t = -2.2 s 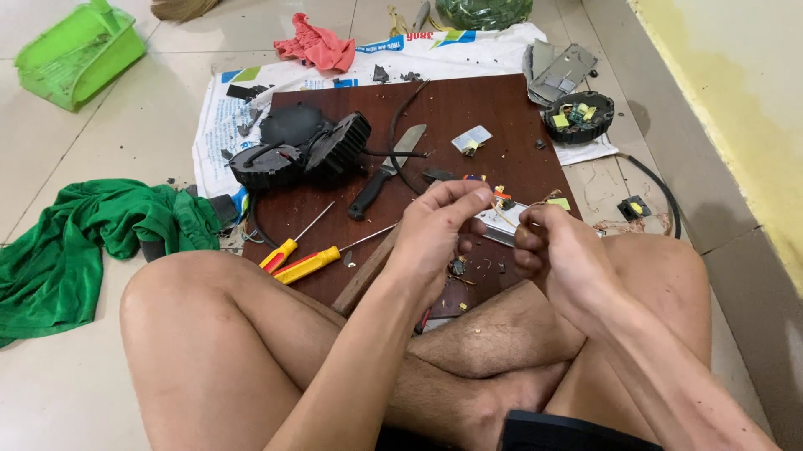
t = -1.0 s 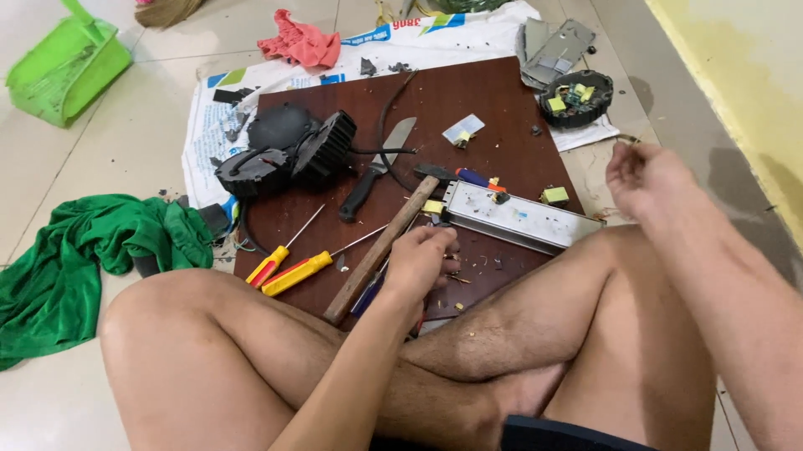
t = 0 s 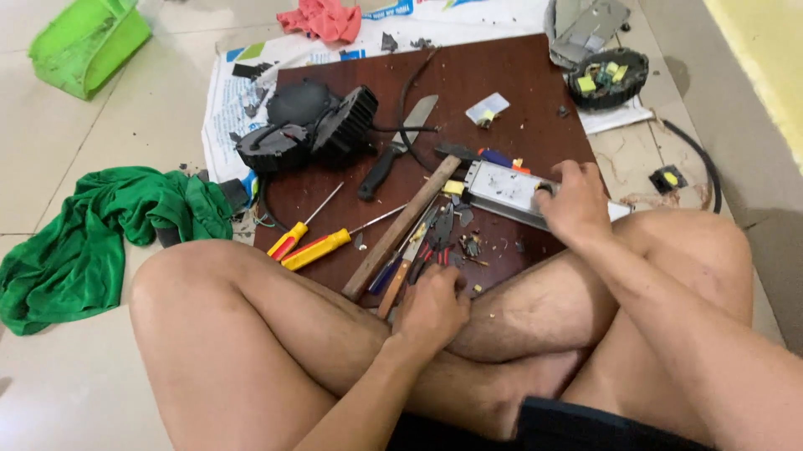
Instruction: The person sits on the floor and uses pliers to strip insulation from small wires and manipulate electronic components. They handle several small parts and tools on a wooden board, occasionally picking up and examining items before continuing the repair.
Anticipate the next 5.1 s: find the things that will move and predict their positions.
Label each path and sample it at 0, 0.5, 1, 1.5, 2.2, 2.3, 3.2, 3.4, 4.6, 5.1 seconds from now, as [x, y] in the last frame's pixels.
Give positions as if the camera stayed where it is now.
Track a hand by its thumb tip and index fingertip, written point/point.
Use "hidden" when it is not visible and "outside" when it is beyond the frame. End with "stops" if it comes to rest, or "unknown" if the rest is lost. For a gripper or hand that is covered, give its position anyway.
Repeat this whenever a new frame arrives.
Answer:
small yellow-taped transformer coil: [470, 247] [470, 247] [464, 223] [479, 197] [476, 225] [477, 226] [489, 207] [491, 205] [471, 212] [454, 251]
left hand: [462, 298]/[460, 292] [454, 275]/[450, 268] [448, 248]/[442, 245] [470, 181]/[477, 194] [479, 229]/[475, 215] [478, 230]/[474, 218] [481, 212]/[482, 186] [492, 214]/[480, 191] [472, 201]/[463, 203] [450, 236]/[444, 247]
right hand: [540, 195]/[557, 176] [491, 253]/[487, 241] [470, 231]/[477, 213] [498, 197]/[492, 170] [494, 236]/[491, 230] [493, 238]/[493, 234] [507, 228]/[506, 219] [506, 227]/[511, 207] [532, 206]/[526, 208] [518, 211]/[517, 217]

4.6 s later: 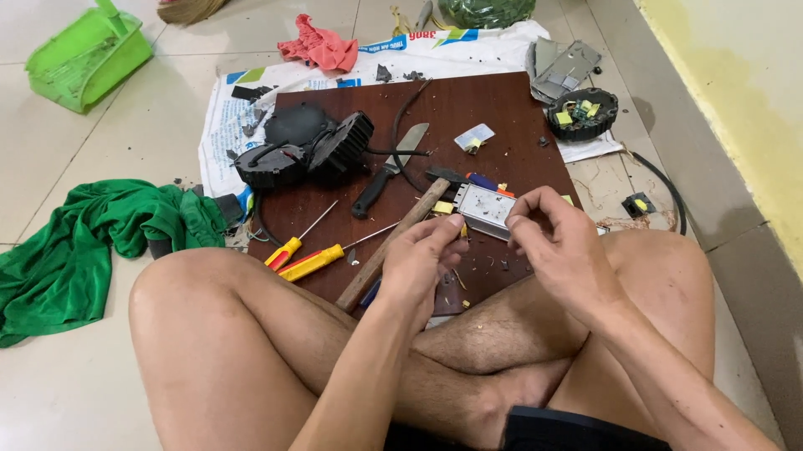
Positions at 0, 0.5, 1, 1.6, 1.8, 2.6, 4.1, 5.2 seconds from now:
small yellow-taped transformer coil: [460, 229] [443, 268] [439, 260] [458, 244] [459, 241] [444, 261] [439, 272] [441, 272]
left hand: [461, 219]/[452, 222] [439, 253]/[433, 265] [443, 269]/[430, 250] [457, 239]/[450, 233] [467, 252]/[452, 229] [439, 270]/[429, 249] [445, 281]/[437, 263] [444, 287]/[440, 260]
right hand: [516, 224]/[510, 226] [502, 231]/[501, 237] [485, 249]/[487, 244] [610, 168]/[592, 193] [489, 226]/[489, 229] [451, 270]/[450, 262] [447, 278]/[444, 270] [448, 284]/[450, 279]

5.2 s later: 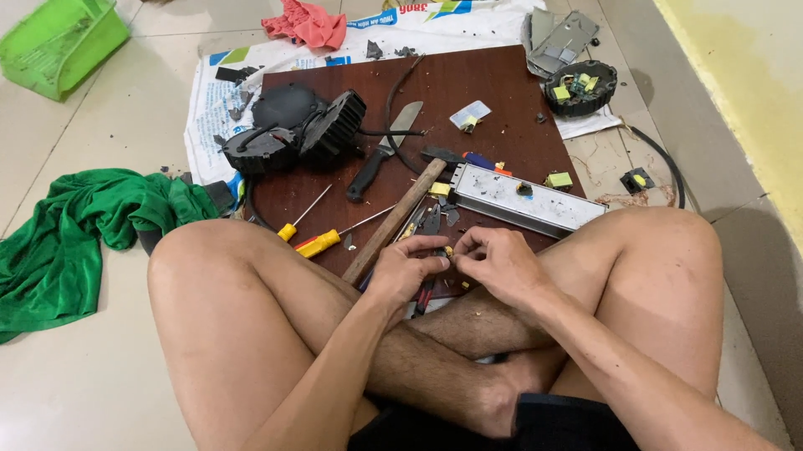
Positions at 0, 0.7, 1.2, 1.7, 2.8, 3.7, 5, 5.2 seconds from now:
small yellow-taped transformer coil: [447, 253] [444, 245] [449, 253] [446, 252] [437, 251] [436, 255] [450, 270] [435, 256]
left hand: [451, 268]/[445, 241] [447, 255]/[439, 232] [455, 263]/[447, 241] [447, 265]/[440, 246] [456, 259]/[444, 246] [446, 239]/[433, 239] [450, 251]/[455, 265] [434, 241]/[430, 249]
right hand: [455, 264]/[456, 259] [457, 250]/[451, 243] [457, 252]/[461, 251] [459, 252]/[460, 257] [494, 217]/[490, 222] [494, 219]/[497, 225] [481, 228]/[477, 241] [475, 219]/[492, 229]

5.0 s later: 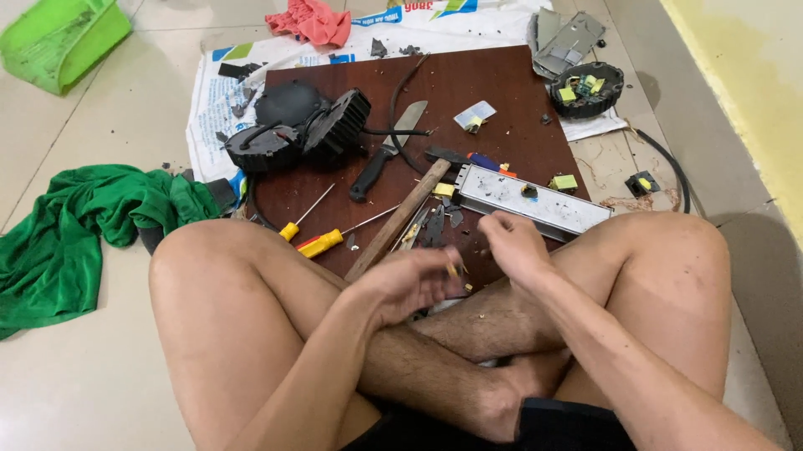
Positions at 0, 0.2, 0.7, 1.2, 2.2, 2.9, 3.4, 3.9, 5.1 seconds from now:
small yellow-taped transformer coil: [453, 269] [438, 255] [447, 264] [418, 229] [402, 224] [414, 226] [407, 231] [400, 238] [407, 253]
thin copper wire strand: [472, 244] [464, 235] [491, 231] [447, 228] [448, 205] [439, 231] [429, 232] [460, 200] [453, 218]
left hand: [453, 251]/[457, 264] [437, 240]/[432, 248] [450, 249]/[447, 256] [430, 233]/[417, 220] [387, 218]/[395, 223] [404, 219]/[407, 225] [399, 222]/[404, 232] [394, 226]/[397, 235] [426, 231]/[423, 238]
right hand: [484, 228]/[480, 241] [479, 219]/[495, 229] [541, 190]/[557, 196] [472, 204]/[479, 191] [488, 214]/[483, 227] [474, 203]/[470, 210] [445, 242]/[456, 260] [507, 189]/[502, 206] [478, 210]/[476, 219]

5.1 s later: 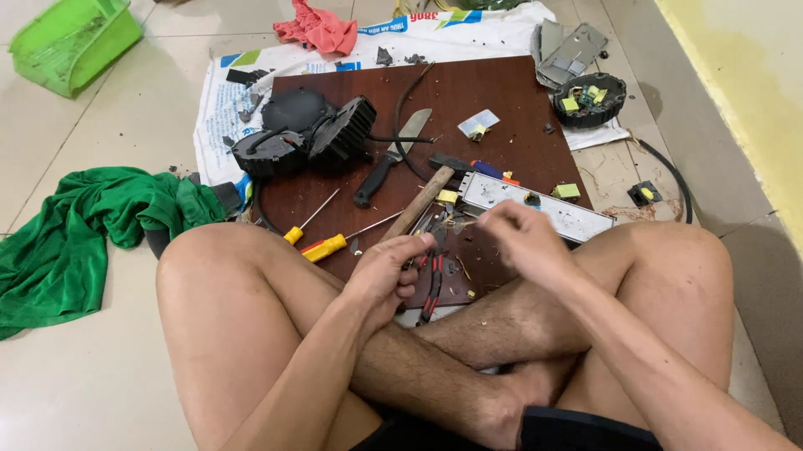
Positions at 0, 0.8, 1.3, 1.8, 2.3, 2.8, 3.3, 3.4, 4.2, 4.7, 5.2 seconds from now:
small yellow-taped transformer coil: [413, 259] hidden hidden hidden [410, 263] [429, 244] [432, 241] [431, 241] [436, 247] [478, 222] [514, 216]
thin copper wire strand: [458, 225] [442, 236] [464, 218] [442, 231] hidden hidden hidden hidden hidden hidden hidden
left hand: [432, 237]/[428, 245] [437, 241]/[434, 254] [428, 244]/[428, 255] [433, 248]/[431, 257] [414, 239]/[426, 249] [430, 252]/[422, 237] [432, 247]/[424, 225] [433, 248]/[421, 228] [439, 262]/[426, 236] [471, 231]/[466, 213] [428, 274]/[416, 261]
right hand: [484, 218]/[481, 226] [452, 226]/[447, 240] [482, 211]/[482, 215] [446, 214]/[438, 237] [678, 137]/[676, 120] [474, 218]/[475, 202] [443, 259]/[436, 237] [443, 258]/[435, 235] [441, 259]/[435, 235] [469, 222]/[469, 214] [526, 199]/[504, 200]

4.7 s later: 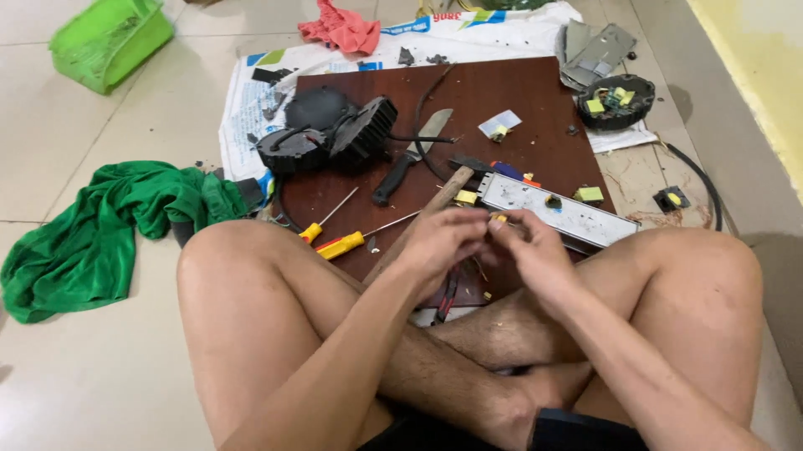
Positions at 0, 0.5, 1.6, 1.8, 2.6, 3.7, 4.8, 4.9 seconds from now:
small yellow-taped transformer coil: [498, 220] [535, 216] [526, 228] [525, 225] [514, 225] [521, 216] [512, 220] [512, 220]
small wooden-handled knife: [454, 231] [454, 231] [454, 231] [454, 231] [456, 219] [581, 175] [560, 182] [564, 182]
left hand: [491, 229]/[486, 212] [445, 272]/[433, 258] [404, 248]/[401, 223] [422, 259]/[425, 230] [414, 257]/[409, 249] [503, 225]/[507, 222] [507, 227]/[505, 211] [510, 228]/[507, 210]
right hand: [489, 221]/[489, 213] [548, 199]/[525, 200] [530, 219]/[531, 223] [531, 217]/[532, 221] [517, 218]/[529, 216] [527, 224]/[523, 203] [516, 221]/[513, 212] [516, 220]/[514, 211]

